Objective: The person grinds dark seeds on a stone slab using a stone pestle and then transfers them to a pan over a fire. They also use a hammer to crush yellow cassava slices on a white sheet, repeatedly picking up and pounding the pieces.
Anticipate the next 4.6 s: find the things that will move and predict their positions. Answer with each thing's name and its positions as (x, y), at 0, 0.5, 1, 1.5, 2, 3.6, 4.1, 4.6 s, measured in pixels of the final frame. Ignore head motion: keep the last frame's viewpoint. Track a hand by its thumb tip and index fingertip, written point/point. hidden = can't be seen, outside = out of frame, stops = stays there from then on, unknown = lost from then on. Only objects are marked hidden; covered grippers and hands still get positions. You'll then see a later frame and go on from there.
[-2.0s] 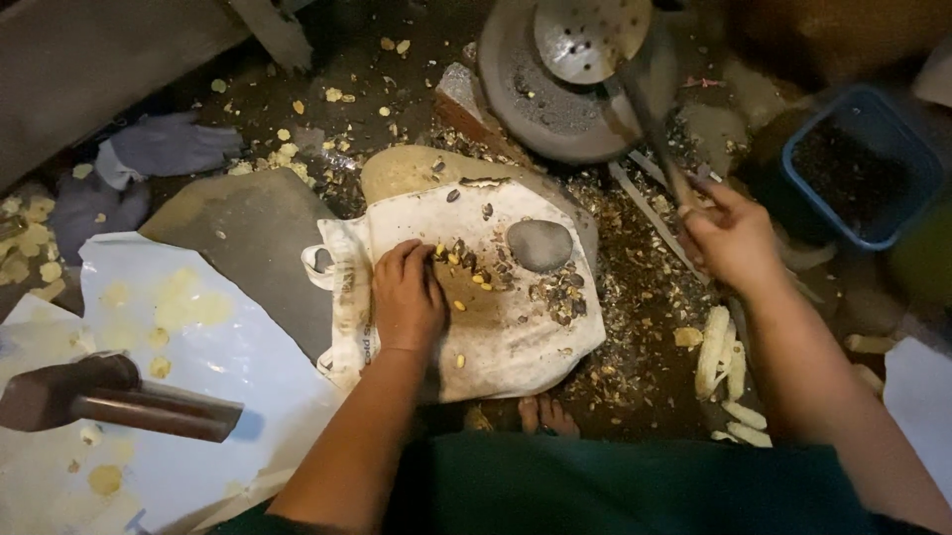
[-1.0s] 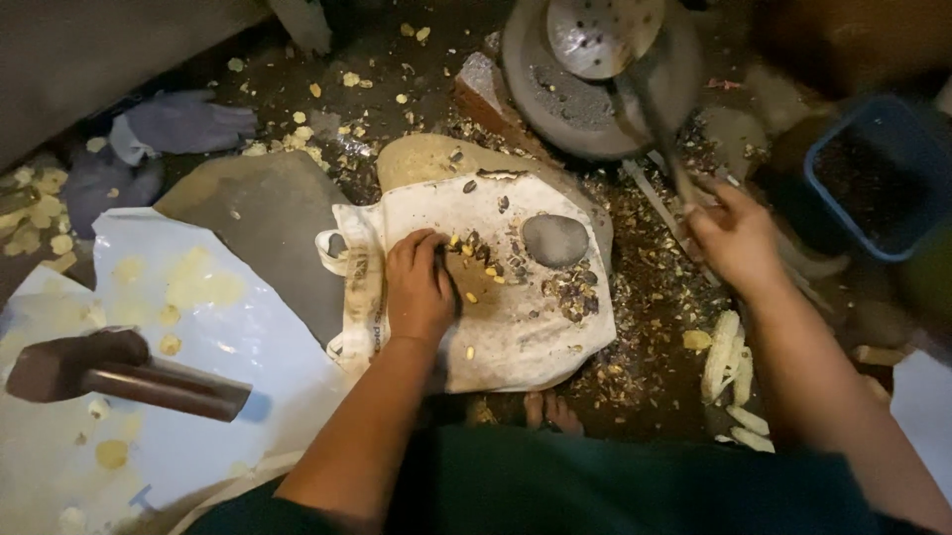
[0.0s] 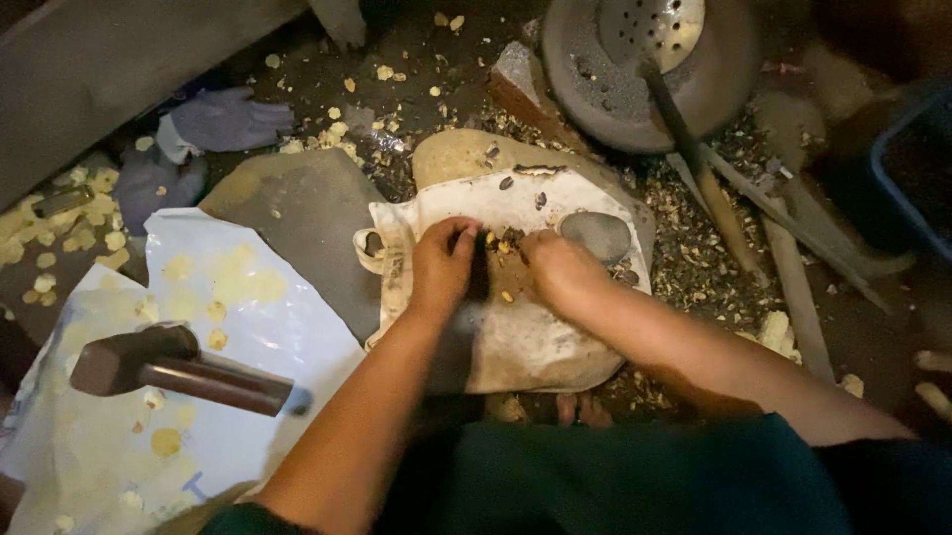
handful of yellow kernels: (497, 244) (496, 264) (495, 282) (494, 301) (489, 289) (509, 312) outside hidden
left hand: (474, 225)/(476, 223) (487, 241)/(483, 233) (475, 271)/(479, 274) (500, 267)/(510, 285) (487, 256)/(501, 267) (510, 291)/(524, 286) outside/(24, 253) (92, 377)/(99, 357)
right hand: (536, 289)/(532, 272) (509, 256)/(505, 245) (501, 304)/(499, 285) (652, 267)/(652, 263) (649, 203)/(673, 213) (720, 193)/(749, 176) (679, 196)/(678, 159) (184, 397)/(205, 360)

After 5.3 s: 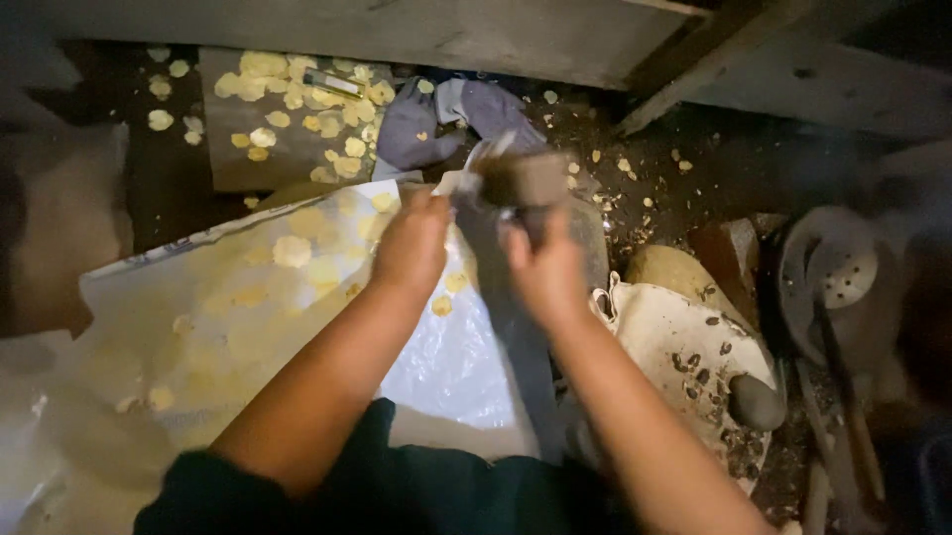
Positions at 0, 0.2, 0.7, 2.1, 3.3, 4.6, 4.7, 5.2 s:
heavy brown hammer: (527, 193) (504, 190) (550, 182) (558, 313) (547, 317) (517, 338) (520, 321) (512, 305)
left hand: (437, 226)/(443, 218) (419, 274)/(422, 259) (477, 240)/(488, 223) (349, 282)/(361, 274) (397, 290)/(393, 272) (400, 305)/(394, 290) (372, 304)/(362, 288) (349, 297)/(347, 294)
right hand: (520, 231)/(546, 233) (491, 233)/(514, 230) (537, 221)/(557, 223) (544, 340)/(569, 328) (536, 353)/(562, 348) (509, 366)/(538, 353) (513, 356)/(541, 352) (503, 348)/(534, 336)

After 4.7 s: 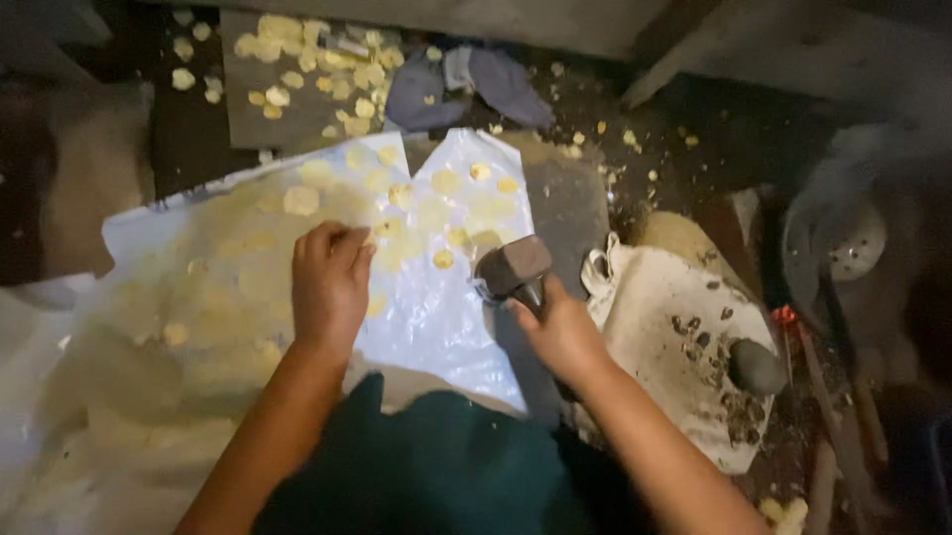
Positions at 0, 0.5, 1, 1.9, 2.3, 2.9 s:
heavy brown hammer: (518, 272) (510, 255) (587, 233) (489, 262) (526, 243) (446, 239)
left hand: (374, 249)/(364, 233) (352, 243)/(350, 239) (459, 267)/(466, 232) (343, 259)/(338, 250) (394, 288)/(391, 278) (335, 280)/(287, 237)
right hand: (510, 306)/(538, 304) (500, 296)/(531, 287) (552, 286)/(568, 282) (483, 291)/(512, 282) (489, 295)/(495, 318) (434, 290)/(468, 284)

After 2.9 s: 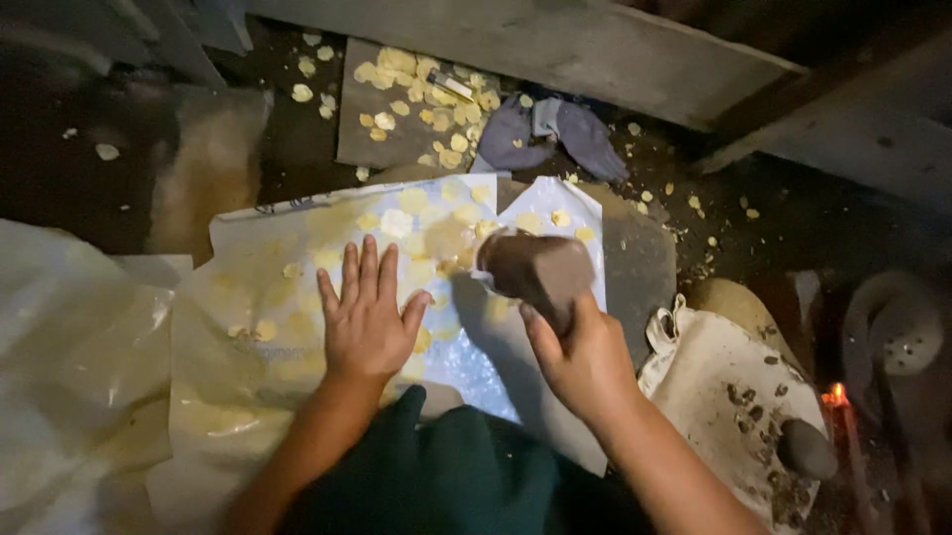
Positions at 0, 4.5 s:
long-handled slotted metal ladle: (890, 394) outside
heavy brown hammer: (541, 276) (532, 334)
left hand: (427, 295)/(391, 249) (641, 462)/(669, 402)
right hand: (524, 323)/(554, 322) outside

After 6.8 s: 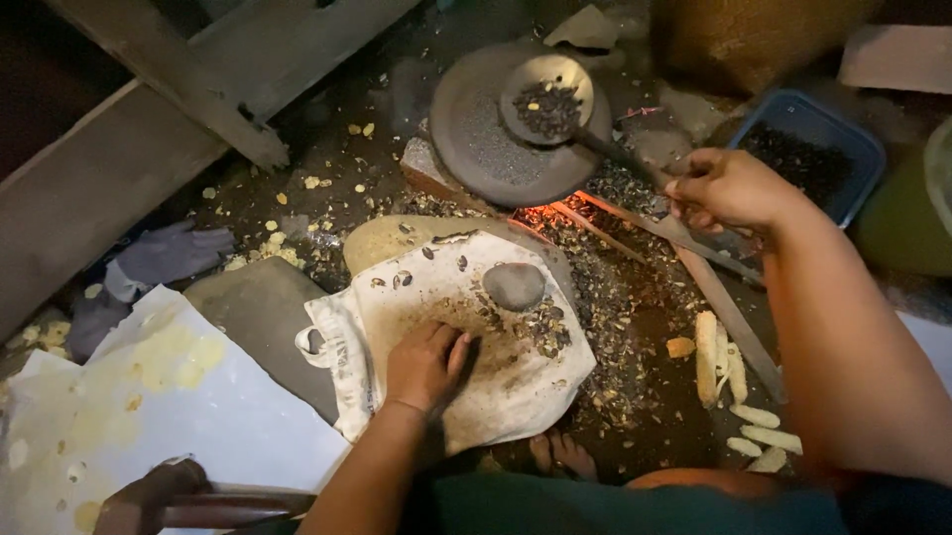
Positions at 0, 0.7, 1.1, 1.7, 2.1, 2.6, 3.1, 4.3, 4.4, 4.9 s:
long-handled slotted metal ladle: (601, 147) (581, 149) (573, 138) (569, 159) (562, 139) (567, 162) (568, 177) (556, 171) stops
round grey stone pestle: (515, 285) (515, 285) (515, 285) (515, 285) (515, 285) (515, 285) (515, 285) hidden hidden (478, 286)
left hand: (468, 337)/(459, 339) (467, 338)/(459, 341) (469, 339)/(460, 343) (467, 339)/(457, 342) (469, 339)/(460, 342) (468, 339)/(458, 342) (470, 342)/(458, 346) (395, 294)/(427, 284) (421, 313)/(432, 312) (459, 327)/(457, 321)
right hand: (666, 187)/(673, 190) (677, 195)/(663, 187) (668, 184)/(662, 181) (654, 198)/(653, 187) (655, 187)/(653, 187) (647, 204)/(652, 200) (666, 228)/(677, 220) (458, 281)/(454, 248) (492, 324)/(479, 290) (482, 311)/(474, 268)

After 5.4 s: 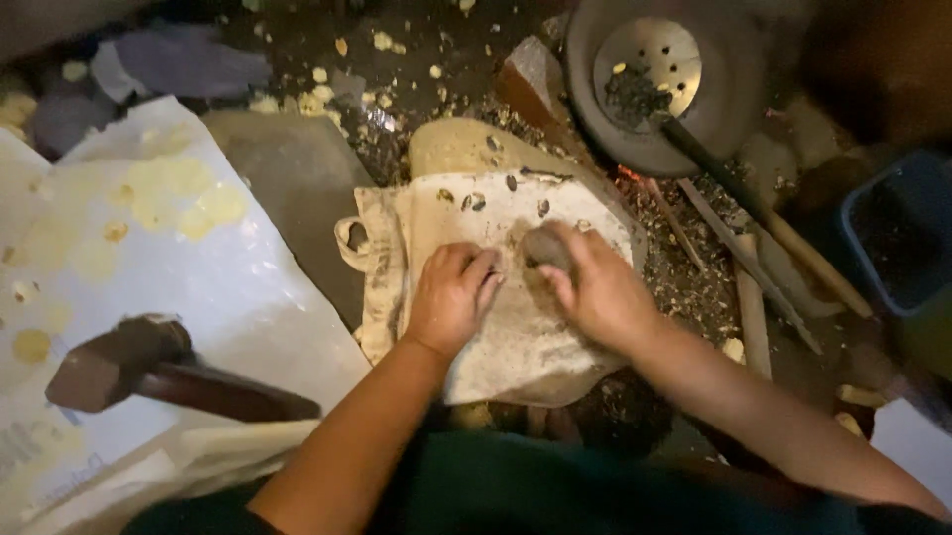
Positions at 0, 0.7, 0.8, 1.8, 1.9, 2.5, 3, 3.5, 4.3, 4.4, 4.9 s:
round grey stone pestle: (546, 250) (524, 253) (536, 245) (518, 248) (520, 252) (517, 247) (519, 239) (511, 239) (471, 248) (485, 225) (486, 238)
left hand: (500, 276)/(495, 259) (477, 281)/(481, 261) (478, 276)/(486, 254) (469, 263)/(481, 249) (485, 263)/(494, 251) (499, 271)/(482, 250) (450, 270)/(464, 256) (504, 283)/(461, 231) (463, 278)/(443, 229) (466, 281)/(447, 229) (475, 282)/(451, 231)
right hand: (543, 270)/(544, 226) (528, 279)/(522, 233) (536, 270)/(536, 226) (518, 271)/(521, 230) (518, 274)/(519, 231) (521, 274)/(519, 226) (516, 263)/(523, 225) (513, 262)/(517, 226) (481, 274)/(468, 232) (489, 258)/(486, 212) (488, 277)/(487, 232)

